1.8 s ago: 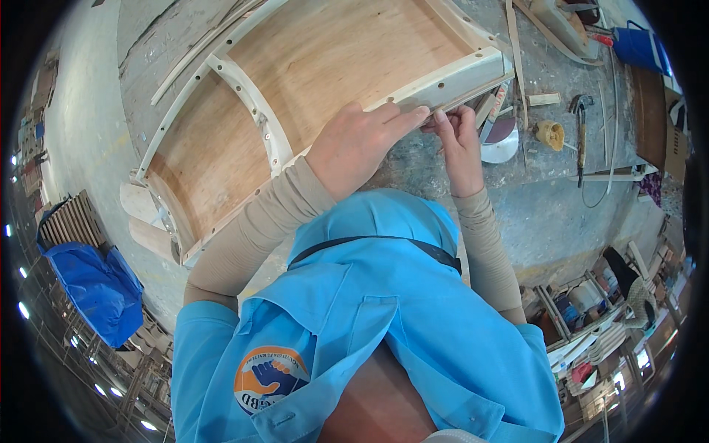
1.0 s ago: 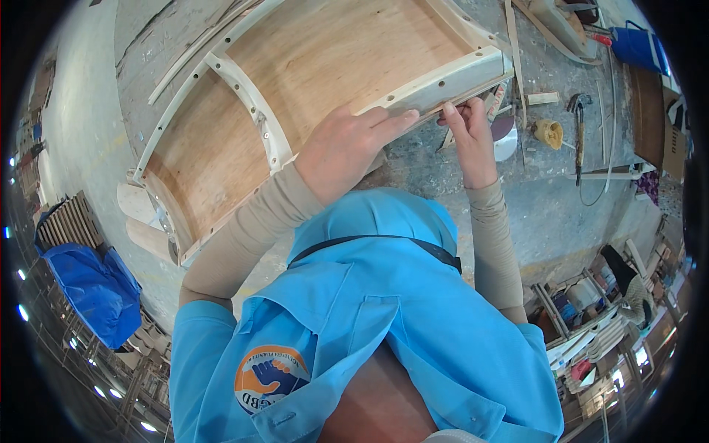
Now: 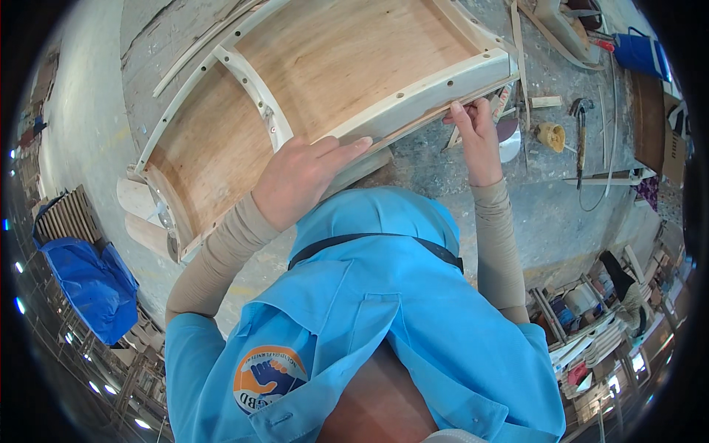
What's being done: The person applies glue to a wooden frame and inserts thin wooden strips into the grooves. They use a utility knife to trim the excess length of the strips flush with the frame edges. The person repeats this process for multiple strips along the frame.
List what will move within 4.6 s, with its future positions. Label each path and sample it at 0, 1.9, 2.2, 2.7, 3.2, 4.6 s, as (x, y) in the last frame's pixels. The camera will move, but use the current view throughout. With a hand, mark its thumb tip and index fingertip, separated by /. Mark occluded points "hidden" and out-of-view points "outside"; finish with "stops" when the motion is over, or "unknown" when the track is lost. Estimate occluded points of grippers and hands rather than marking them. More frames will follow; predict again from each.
utility knife with a steel blade: (363, 150) (308, 178) (300, 181) (296, 185) (351, 131) (439, 106)
left hand: (340, 167)/(369, 139) (286, 198)/(309, 175) (275, 204)/(296, 181) (270, 205)/(291, 182) (346, 142)/(367, 114) (415, 117)/(441, 102)
right hand: (453, 103)/(455, 98) (456, 90)/(458, 91) (456, 87)/(462, 87) (455, 84)/(460, 84) (450, 85)/(454, 85) (450, 95)/(465, 91)

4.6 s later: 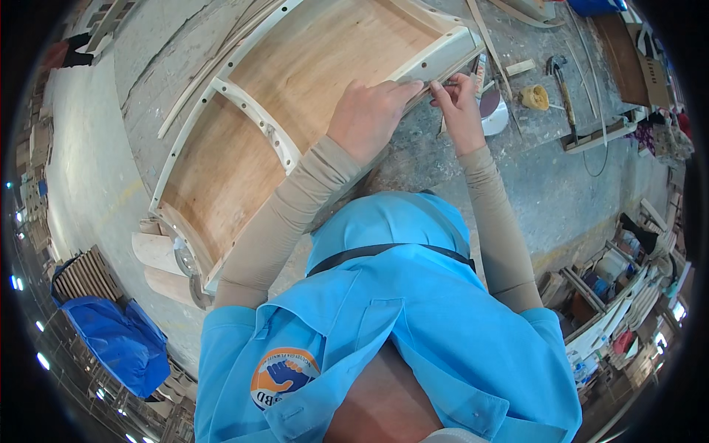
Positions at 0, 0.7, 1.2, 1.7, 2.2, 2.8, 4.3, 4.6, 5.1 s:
utility knife with a steel blade: (420, 91) (400, 108) (371, 133) (352, 155) hidden hidden (330, 253) (333, 264) (303, 172)
left hand: (402, 105)/(421, 86) (375, 130)/(399, 104) (352, 156)/(371, 128) (330, 179)/(352, 150) (306, 200)/(328, 171) (294, 212)/(314, 189) (336, 263)/(325, 240) (339, 271)/(324, 250) (321, 191)/(320, 172)
right hand: (430, 83)/(443, 77) (432, 83)/(444, 76) (438, 83)/(447, 78) (445, 82)/(453, 77) (448, 81)/(453, 79) (447, 81)/(452, 78) (394, 109)/(370, 80) (379, 114)/(359, 85) (373, 126)/(359, 104)

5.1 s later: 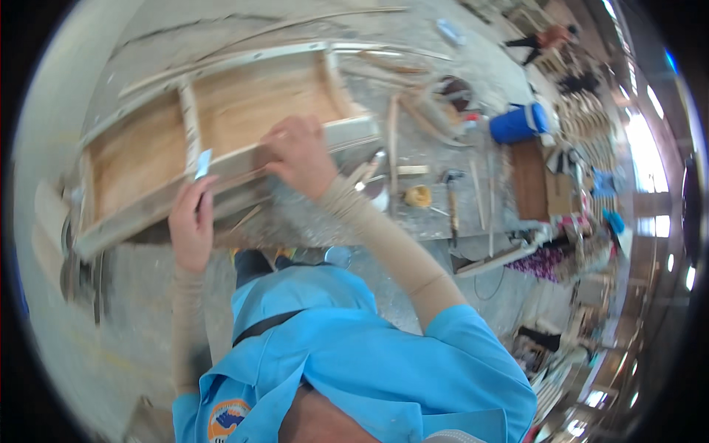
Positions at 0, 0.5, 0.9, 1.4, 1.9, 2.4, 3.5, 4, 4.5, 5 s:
utility knife with a steel blade: (202, 171) (215, 165) (223, 156) (234, 151) (233, 150) (279, 164) (324, 153) (323, 152) (324, 154) (307, 159)
left hand: (206, 194)/(213, 178) (221, 186)/(225, 170) (234, 185)/(230, 176) (248, 175)/(239, 174) (242, 177)/(241, 167) (268, 177)/(279, 154) (300, 168)/(321, 151) (303, 161)/(321, 151) (301, 163)/(320, 155) (276, 171)/(300, 157)
right hand: (269, 171)/(266, 146) (262, 173)/(265, 170) (268, 169)/(269, 165) (270, 168)/(271, 160) (317, 157)/(320, 150) (326, 158)/(327, 151) (333, 170)/(338, 159) (335, 162)/(337, 155) (337, 160)/(338, 155) (329, 163)/(332, 156)

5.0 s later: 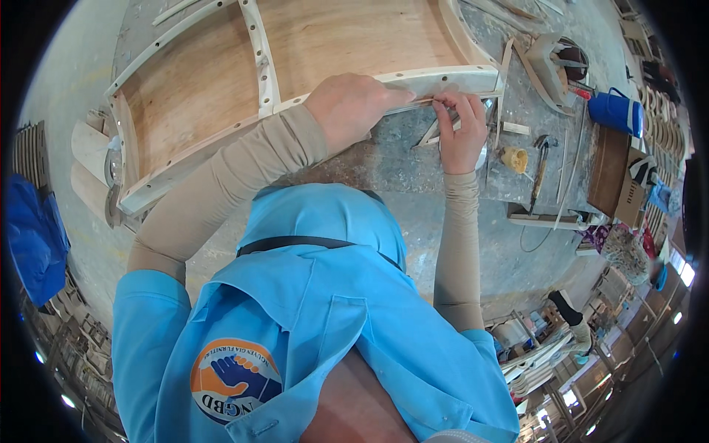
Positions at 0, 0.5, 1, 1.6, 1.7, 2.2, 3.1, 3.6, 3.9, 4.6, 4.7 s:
utility knife with a steel blade: (417, 101) (370, 109) (357, 115) (347, 109) (360, 110) (429, 98) (395, 107) (387, 108) (375, 111) (347, 119) (347, 119)
left hand: (375, 110)/(406, 97) (332, 123)/(369, 105) (318, 132)/(350, 113) (306, 129)/(343, 104) (320, 130)/(356, 104) (396, 110)/(421, 96) (365, 129)/(392, 102) (346, 126)/(387, 104) (332, 127)/(372, 106) (307, 135)/(343, 115) (306, 136)/(342, 115)
right hand: (436, 105)/(441, 98) (438, 105)/(441, 99) (425, 109)/(429, 98) (395, 116)/(398, 108) (402, 114)/(407, 106) (442, 112)/(449, 101) (430, 112)/(435, 100) (418, 116)/(421, 104) (413, 116)/(416, 106) (386, 121)/(386, 113) (385, 121)/(387, 113)

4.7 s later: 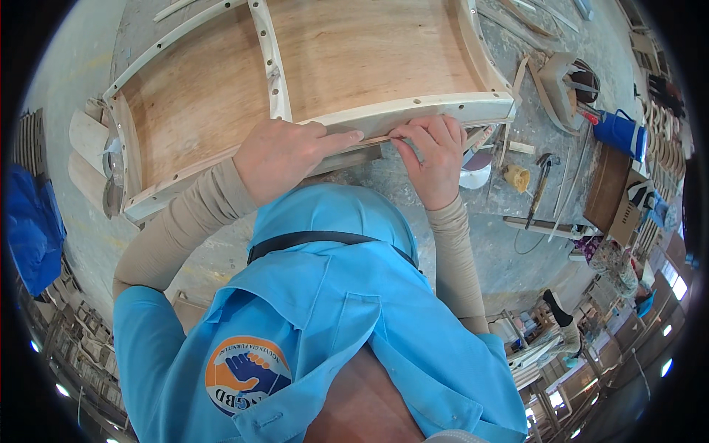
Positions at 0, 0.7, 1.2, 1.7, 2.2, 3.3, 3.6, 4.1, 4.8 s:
utility knife with a steel blade: (360, 140) (346, 142) (327, 147) (299, 154) (292, 156) (313, 169) (315, 186) (363, 142) (441, 87)
left hand: (318, 155)/(355, 135) (301, 160)/(343, 138) (283, 165)/(326, 143) (261, 171)/(297, 149) (257, 173)/(291, 150) (290, 196)/(313, 162) (300, 206)/(322, 177) (360, 173)/(378, 155) (434, 115)/(437, 112)
right hand: (397, 142)/(400, 135) (397, 140)/(401, 135) (399, 140)/(402, 134) (399, 139)/(401, 131) (398, 137)/(401, 131) (396, 131)/(404, 123) (396, 127)/(411, 119) (502, 115)/(507, 109) (479, 122)/(485, 116)

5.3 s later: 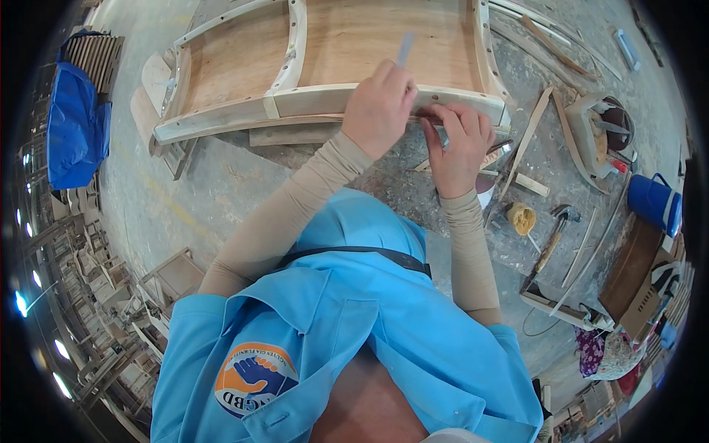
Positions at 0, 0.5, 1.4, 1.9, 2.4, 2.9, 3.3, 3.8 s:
utility knife with a steel blade: (403, 55) (312, 20) (259, 101) (281, 86) (294, 104) (274, 100) (295, 112) (308, 111)
thin wooden strip offcut: (414, 109) (327, 106) (342, 81) (499, 104) (468, 187) (428, 173) hidden hidden
left hand: (410, 89)/(409, 85) (341, 30)/(336, 29) (281, 127)/(276, 112) (294, 117)/(292, 98) (286, 117)/(296, 93) (260, 108)/(273, 96) (277, 116)/(301, 106) (289, 113)/(316, 107)
right hand: (427, 124)/(430, 110) (386, 106)/(388, 81) (342, 60)/(329, 64) (523, 88)/(506, 68) (498, 180)/(500, 159) (461, 173)/(501, 152) (353, 154)/(367, 113) (350, 150)/(366, 114)

